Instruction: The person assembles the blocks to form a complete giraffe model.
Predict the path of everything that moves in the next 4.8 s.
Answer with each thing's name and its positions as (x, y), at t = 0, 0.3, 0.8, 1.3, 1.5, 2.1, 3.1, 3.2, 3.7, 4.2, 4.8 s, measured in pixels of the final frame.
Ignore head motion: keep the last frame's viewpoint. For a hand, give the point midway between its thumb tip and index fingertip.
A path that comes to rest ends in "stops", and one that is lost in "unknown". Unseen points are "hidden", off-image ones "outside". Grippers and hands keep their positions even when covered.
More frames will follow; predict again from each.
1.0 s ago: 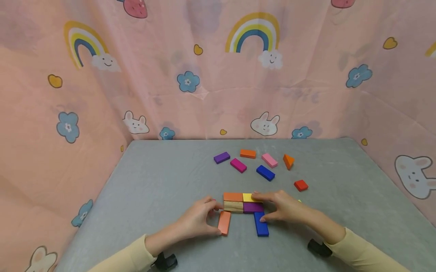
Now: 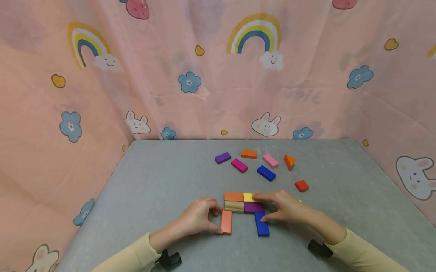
pink square block: (215, 200) (215, 200) (215, 200) (215, 200) (215, 200) (211, 204) (214, 217) (216, 220) (224, 235) (229, 238) (227, 240)
left hand: (229, 221) (230, 221) (231, 222) (218, 196) (215, 194) (216, 203) (219, 216) (221, 220) (228, 233) (233, 238) (232, 239)

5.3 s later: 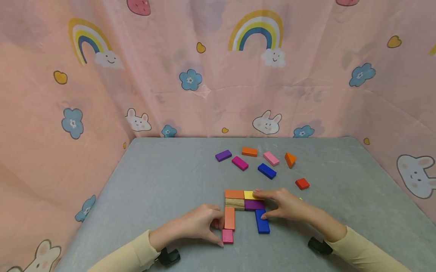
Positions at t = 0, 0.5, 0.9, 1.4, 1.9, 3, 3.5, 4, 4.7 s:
lime green square block: (301, 198) (301, 198) (301, 198) (301, 198) (301, 198) (301, 198) (300, 205) (301, 206) (294, 207)
left hand: (228, 236) (229, 236) (230, 236) (230, 220) (242, 202) (241, 206) stops

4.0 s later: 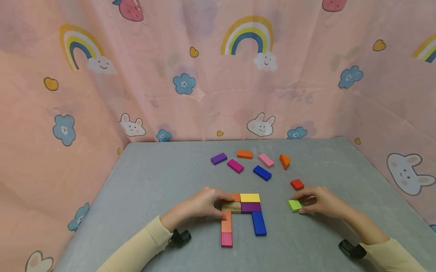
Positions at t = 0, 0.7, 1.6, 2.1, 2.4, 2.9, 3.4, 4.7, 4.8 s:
lime green square block: (295, 206) (289, 207) (268, 223) (264, 231) (264, 235) (265, 238) (266, 240) stops
right hand: (300, 204) (295, 207) (274, 222) (271, 230) (271, 233) (272, 235) (274, 237) (277, 239) (277, 239)

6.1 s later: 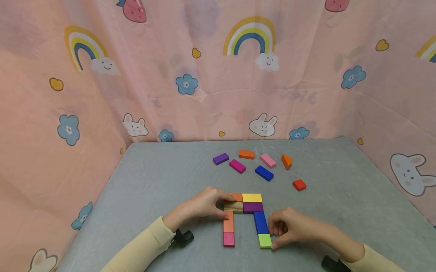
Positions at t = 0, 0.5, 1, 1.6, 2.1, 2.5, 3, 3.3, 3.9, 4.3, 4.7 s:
blue rectangular block: (264, 173) (264, 173) (264, 173) (264, 174) (262, 175) (262, 175) (262, 176) (263, 176) (272, 186) (271, 196) (270, 199)
right hand: (277, 236) (278, 204) (276, 179) (275, 178) (273, 177) (268, 174) (267, 174) (268, 174) (276, 187) (275, 195) (274, 199)

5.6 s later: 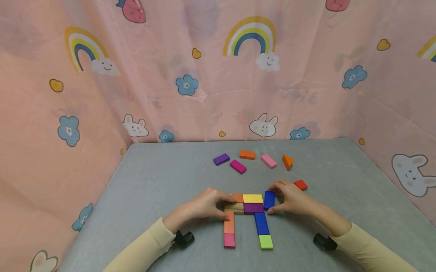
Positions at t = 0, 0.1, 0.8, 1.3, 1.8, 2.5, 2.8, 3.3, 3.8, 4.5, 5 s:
light pink rectangular block: (269, 161) (269, 161) (269, 161) (269, 161) (268, 161) (267, 163) (267, 162) (267, 163) (267, 163) (269, 168) (270, 176)
right hand: (273, 200) (273, 200) (274, 189) (280, 164) (278, 164) (277, 164) (274, 160) (271, 160) (271, 160) (272, 167) (273, 175)

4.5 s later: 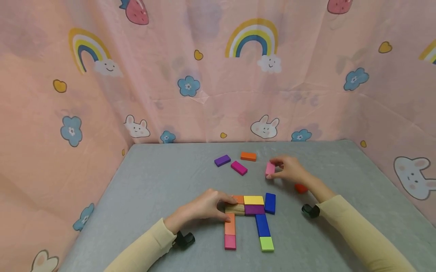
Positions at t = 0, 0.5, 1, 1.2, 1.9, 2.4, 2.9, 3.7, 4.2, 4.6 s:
light pink rectangular block: (270, 169) (271, 177) (272, 182) (271, 182) (272, 185) stops
right hand: (273, 169) (274, 177) (274, 182) (274, 182) (280, 181) (280, 184) (279, 184) (277, 170) (263, 152) (261, 156)

